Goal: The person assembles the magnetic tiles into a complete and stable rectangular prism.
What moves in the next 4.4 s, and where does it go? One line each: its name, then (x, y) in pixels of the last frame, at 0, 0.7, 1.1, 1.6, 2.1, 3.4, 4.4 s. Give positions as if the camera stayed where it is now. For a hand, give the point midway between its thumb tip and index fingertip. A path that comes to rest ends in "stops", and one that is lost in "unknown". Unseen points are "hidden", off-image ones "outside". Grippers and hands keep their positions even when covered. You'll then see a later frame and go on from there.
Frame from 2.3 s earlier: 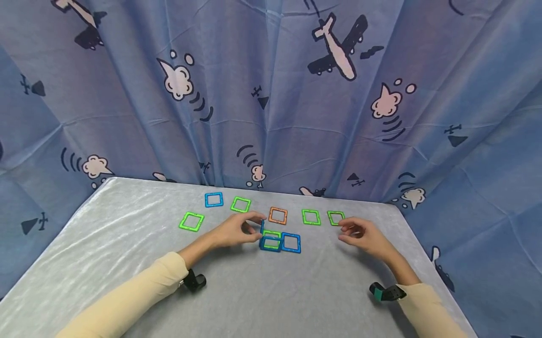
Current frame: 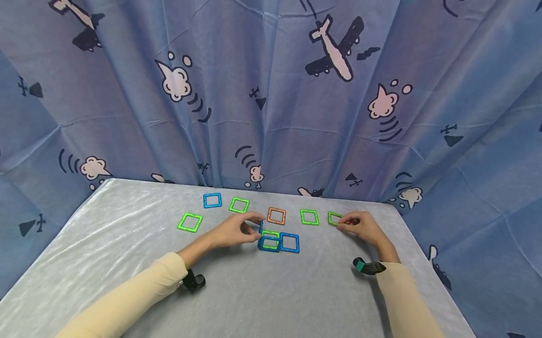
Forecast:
green and red square magnetic tile: (336, 219) (336, 225) (334, 230) (321, 232) (311, 236) (295, 249) (289, 248)
right hand: (347, 224) (349, 224) (348, 226) (335, 228) (325, 233) (310, 244) (304, 243)

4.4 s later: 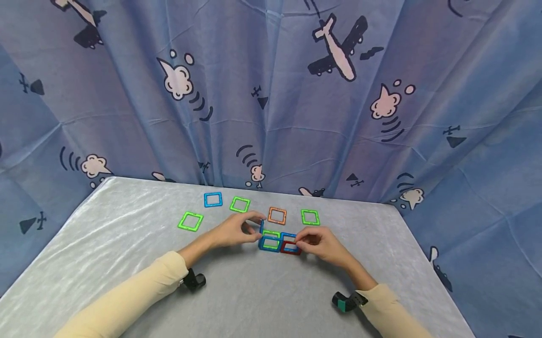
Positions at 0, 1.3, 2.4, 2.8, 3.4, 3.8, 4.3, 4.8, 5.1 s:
green and red square magnetic tile: (290, 248) (291, 247) (281, 255) (270, 256) (263, 257) (254, 255) (252, 251) (253, 248) (253, 246)
left hand: (272, 227) (272, 230) (270, 229) (270, 228) (270, 229) (276, 229) (261, 226) (262, 247) (260, 248)
right hand: (305, 243) (307, 237) (309, 255) (303, 263) (296, 265) (287, 269) (293, 258) (298, 236) (294, 236)

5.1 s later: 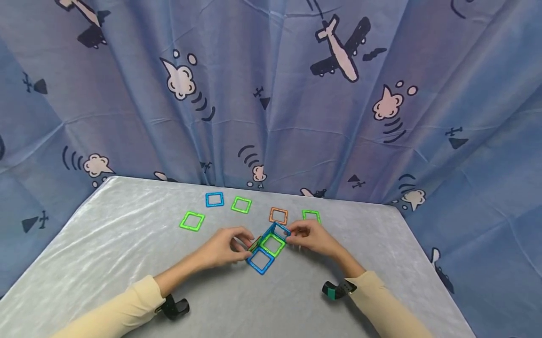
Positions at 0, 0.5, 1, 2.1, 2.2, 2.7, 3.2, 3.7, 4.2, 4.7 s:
green and red square magnetic tile: (254, 246) (251, 239) (255, 234) (261, 230) stops
left hand: (262, 248) (258, 238) (259, 232) (283, 231) (283, 231) (283, 230) (283, 231) (282, 232) (283, 231) (279, 227)
right hand: (296, 236) (297, 244) (298, 251) stops

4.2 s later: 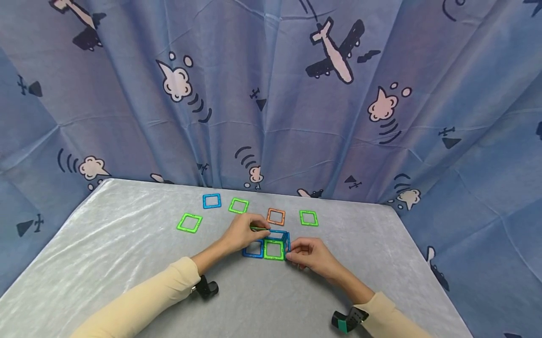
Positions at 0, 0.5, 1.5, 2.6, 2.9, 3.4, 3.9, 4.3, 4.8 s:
green square magnetic tile: (190, 223) (190, 223) (190, 223) (189, 222) (189, 222) (187, 223) (185, 222) (193, 225) (201, 230)
left hand: (280, 231) (276, 227) (206, 225) (201, 229) (201, 230) (200, 229) (199, 223) (205, 220) (213, 223)

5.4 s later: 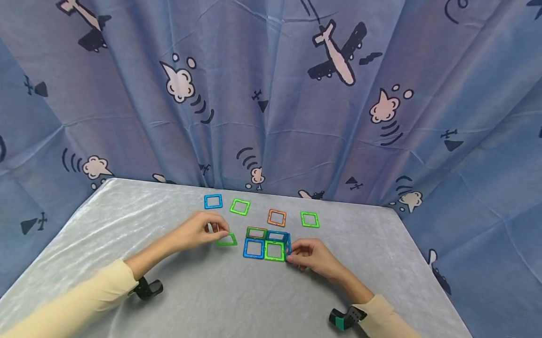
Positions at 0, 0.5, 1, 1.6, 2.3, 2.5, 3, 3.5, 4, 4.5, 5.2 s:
green square magnetic tile: (225, 239) (238, 246) (251, 250) (263, 253) (272, 256) (273, 257) stops
left hand: (237, 234) (250, 240) (265, 244) (277, 249) (286, 253) (286, 253) (290, 255) (291, 254) (286, 254) stops

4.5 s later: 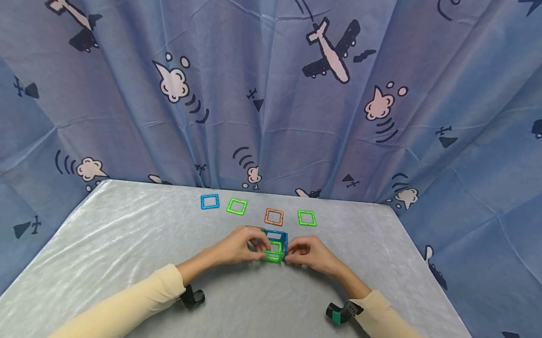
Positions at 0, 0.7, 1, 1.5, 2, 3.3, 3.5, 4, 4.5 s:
left hand: (278, 254) (280, 253) (280, 253) (281, 253) (279, 253) (244, 245) (234, 240) (222, 227) (221, 214)

